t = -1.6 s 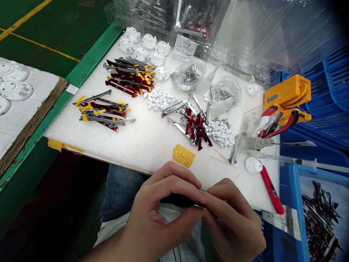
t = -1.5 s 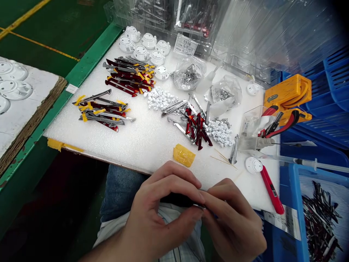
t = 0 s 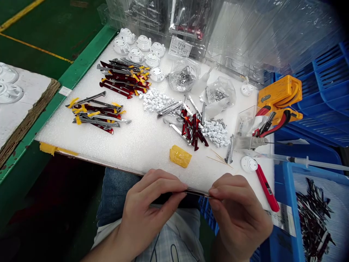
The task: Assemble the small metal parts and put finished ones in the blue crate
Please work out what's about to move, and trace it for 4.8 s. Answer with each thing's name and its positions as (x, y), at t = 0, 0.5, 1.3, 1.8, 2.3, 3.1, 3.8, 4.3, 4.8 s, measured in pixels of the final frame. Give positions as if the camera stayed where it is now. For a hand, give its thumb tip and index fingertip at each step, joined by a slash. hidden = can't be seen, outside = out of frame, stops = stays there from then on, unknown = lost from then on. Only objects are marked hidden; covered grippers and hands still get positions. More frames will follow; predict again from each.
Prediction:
slim red and silver metal part: (195, 193) (197, 195) (194, 190) (193, 198) (191, 195) (195, 200) (194, 191) (200, 202) (201, 203)
left hand: (180, 184)/(188, 193) (190, 189)/(202, 198) (184, 186)/(195, 196) (186, 191)/(196, 201) (186, 189)/(193, 200) (191, 191)/(197, 203) (199, 187)/(196, 195) (204, 197)/(201, 209) (202, 197)/(197, 211)
right hand: (207, 191)/(208, 198) (199, 192)/(198, 198) (195, 190)/(193, 197) (194, 196)/(194, 202) (193, 194)/(193, 200) (194, 198)/(197, 201) (204, 189)/(202, 193) (204, 198)/(203, 198) (206, 199)/(206, 199)

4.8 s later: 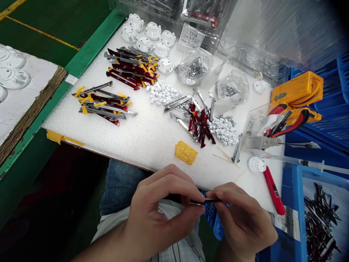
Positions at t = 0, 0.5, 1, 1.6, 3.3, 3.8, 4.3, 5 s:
slim red and silver metal part: (177, 102) (177, 102) (177, 102) (177, 102) (177, 102) (176, 101) (191, 134) (209, 188)
left hand: (211, 195)/(206, 209) (207, 195)/(202, 209) (188, 186)/(192, 198) (187, 187)/(194, 198) (167, 119)/(173, 122) (165, 109)/(166, 108) (177, 127)/(177, 137) (215, 191)/(219, 191)
right hand: (211, 197)/(212, 197) (208, 194)/(207, 196) (218, 203)/(219, 203) (212, 203)/(222, 205) unknown

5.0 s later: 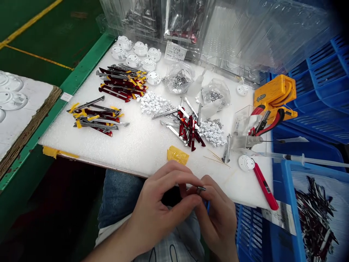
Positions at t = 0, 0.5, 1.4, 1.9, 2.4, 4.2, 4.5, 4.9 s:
slim red and silver metal part: (197, 188) (197, 198) (202, 205) (208, 202) (204, 196) (196, 204) stops
left hand: (201, 191)/(204, 191) (207, 198)/(206, 201) (209, 202)/(205, 209) (195, 196)/(194, 207) (184, 194)/(192, 197) (203, 200)/(205, 207) (204, 199)/(205, 207) (198, 196)/(205, 206)
right hand: (192, 195)/(186, 202) (195, 198)/(184, 195) (199, 202)/(193, 196) (210, 200)/(212, 202) (199, 192)/(200, 196) unknown

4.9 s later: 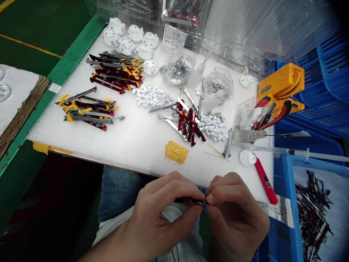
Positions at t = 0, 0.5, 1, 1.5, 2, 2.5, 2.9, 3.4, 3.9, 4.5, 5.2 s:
slim red and silver metal part: (193, 202) (165, 177) (161, 170) (162, 170) stops
wooden toothpick: (213, 155) (213, 155) (212, 156) (193, 158) (185, 151) (184, 150) (186, 151) (181, 168) stops
left hand: (198, 194)/(205, 205) (167, 174)/(177, 182) (166, 169)/(170, 175) (166, 170)/(171, 175) (163, 170)/(169, 176) stops
right hand: (201, 196)/(204, 206) (215, 170)/(212, 173) (213, 155)/(211, 158) (194, 157)/(189, 161) (187, 151)/(178, 153) (186, 151)/(178, 153) (191, 150)/(185, 154) (190, 166)/(182, 168) stops

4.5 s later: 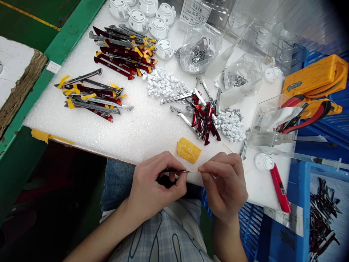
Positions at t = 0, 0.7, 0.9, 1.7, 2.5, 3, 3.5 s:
wooden toothpick: (197, 171) (198, 171) (198, 171) (198, 171) (225, 158) (225, 161) (225, 161)
long metal needle: (304, 141) (304, 141) (304, 141) (304, 141) (304, 141) (306, 141) (283, 179)
right hand: (204, 167)/(198, 171) (204, 167)/(199, 171) (203, 168)/(198, 171) (203, 168)/(198, 171) (223, 158)/(220, 159) (307, 136)/(307, 138) (338, 186)/(314, 182)

